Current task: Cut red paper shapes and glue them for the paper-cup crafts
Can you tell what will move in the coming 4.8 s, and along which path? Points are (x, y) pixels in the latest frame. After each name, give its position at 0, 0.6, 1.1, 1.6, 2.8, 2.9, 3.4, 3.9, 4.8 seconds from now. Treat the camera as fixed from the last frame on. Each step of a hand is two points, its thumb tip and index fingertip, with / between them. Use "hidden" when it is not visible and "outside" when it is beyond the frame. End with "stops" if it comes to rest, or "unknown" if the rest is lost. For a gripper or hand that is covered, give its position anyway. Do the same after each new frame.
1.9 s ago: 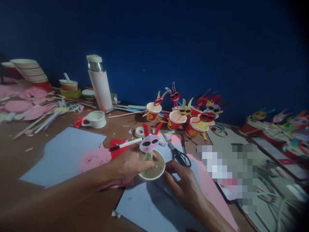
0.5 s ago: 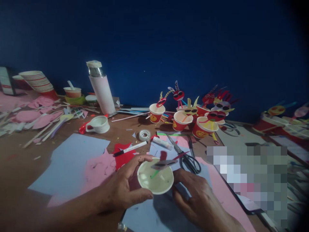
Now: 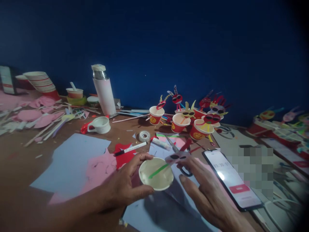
paper cup with pink bunny face on a green straw: (156, 173) (154, 174) (153, 173) (155, 171) (154, 171) (154, 170) (153, 166) (155, 175) (154, 177)
left hand: (151, 192)/(152, 159) (153, 190)/(152, 157) (150, 193)/(150, 156) (137, 174)/(144, 169) (153, 190)/(154, 152) (155, 186)/(155, 151) (153, 182)/(151, 147) (149, 192)/(153, 158) (145, 195)/(150, 154)
right hand: (181, 176)/(174, 169) (157, 167)/(154, 168) (155, 170)/(151, 173) (157, 169)/(149, 166) (155, 167)/(146, 160) (156, 167)/(147, 160) (157, 163)/(154, 149) (158, 164)/(148, 159) (157, 167)/(150, 165)

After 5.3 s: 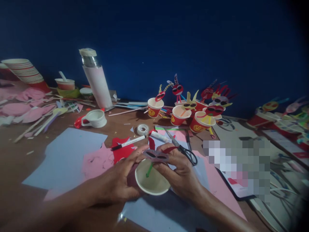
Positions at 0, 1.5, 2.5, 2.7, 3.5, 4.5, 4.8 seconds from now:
left hand: (143, 194)/(148, 150) (149, 159)/(154, 150) (149, 161)/(153, 155) (151, 161)/(156, 157) (143, 164)/(151, 161) (157, 173)/(163, 166) (159, 173)/(164, 170)
right hand: (154, 163)/(147, 162) (167, 184)/(164, 190) (175, 191)/(177, 195) (170, 189)/(171, 193) (177, 183)/(172, 182) (176, 170)/(175, 172) (167, 166)/(171, 150)

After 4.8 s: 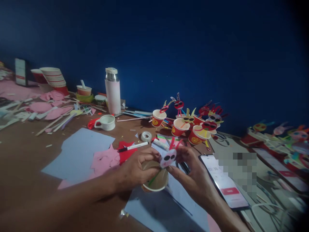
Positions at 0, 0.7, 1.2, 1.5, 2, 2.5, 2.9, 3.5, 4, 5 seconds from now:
paper cup with pink bunny face on a green straw: (155, 175) (155, 177) (155, 178) (152, 174) (152, 174) (151, 177) (151, 177) (150, 178) (150, 180) (153, 176)
left hand: (162, 170)/(166, 169) (162, 165)/(166, 163) (160, 157)/(162, 161) (157, 154)/(158, 156) (158, 155)/(158, 157) (160, 156)/(157, 157) (159, 156)/(157, 158) (156, 153)/(155, 154) (139, 199)/(150, 149) (151, 196)/(158, 165)
right hand: (169, 165)/(172, 154) (164, 161)/(162, 154) (167, 159)/(164, 151) (175, 151)/(170, 160) (160, 155)/(157, 153) (160, 156)/(157, 155) (160, 156)/(156, 155) (158, 157)/(155, 156) (159, 161)/(155, 158) (159, 168)/(158, 168)

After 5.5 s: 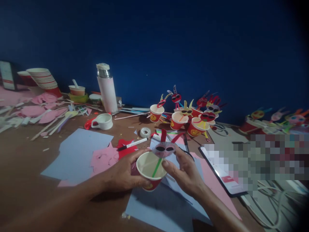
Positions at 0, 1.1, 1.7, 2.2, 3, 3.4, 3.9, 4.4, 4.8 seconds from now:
left hand: (152, 186)/(156, 153) (139, 175)/(139, 173) (138, 174)/(142, 175) (147, 189)/(155, 158) (149, 189)/(154, 167) (150, 187)/(155, 169) (148, 189)/(154, 165) (149, 185)/(153, 165) (148, 186)/(153, 168)
right hand: (161, 160)/(158, 150) (154, 163)/(151, 163) (153, 166)/(149, 166) (153, 168)/(148, 166) (159, 171)/(152, 165) (161, 170)/(151, 165) (161, 171)/(154, 160) (162, 168)/(158, 168) (158, 168)/(152, 170)

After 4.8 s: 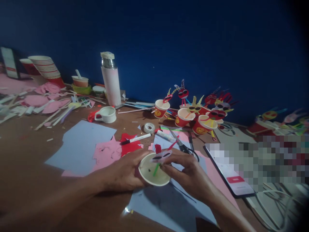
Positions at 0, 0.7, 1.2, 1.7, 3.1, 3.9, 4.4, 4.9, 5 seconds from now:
paper cup with pink bunny face on a green straw: (155, 169) (155, 170) (156, 169) (148, 156) (149, 155) (158, 159) (159, 164) (158, 157) (158, 157)
left hand: (153, 183)/(158, 165) (153, 184)/(160, 168) (152, 184)/(156, 178) (151, 174)/(150, 149) (152, 174)/(153, 142) (142, 177)/(148, 143) (149, 178)/(153, 148) (151, 177)/(153, 151) (152, 176)/(155, 152)
right hand: (163, 165)/(158, 167) (161, 164)/(157, 167) (169, 160)/(165, 157) (166, 167)/(164, 165) (164, 165)/(164, 145) (162, 171)/(163, 149) (162, 176)/(166, 150) (160, 172)/(168, 144) (160, 172)/(168, 143)

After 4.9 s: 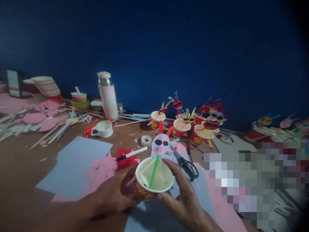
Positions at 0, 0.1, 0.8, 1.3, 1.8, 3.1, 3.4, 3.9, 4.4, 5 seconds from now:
paper cup with pink bunny face on a green straw: (154, 176) (154, 176) (150, 166) (156, 174) (156, 171) (156, 169) (155, 171) stops
left hand: (147, 199)/(149, 168) (148, 198)/(151, 169) (144, 184)/(147, 164) (143, 200)/(148, 162) (135, 174)/(139, 174) (139, 175)/(140, 171) (140, 173)/(140, 174) (139, 175)/(140, 171) (140, 173)/(142, 170) (139, 173)/(139, 173)
right hand: (155, 193)/(163, 161) (155, 193)/(163, 160) (162, 186)/(164, 157) (154, 187)/(159, 161) (155, 185)/(160, 162) (156, 179)/(159, 160) stops

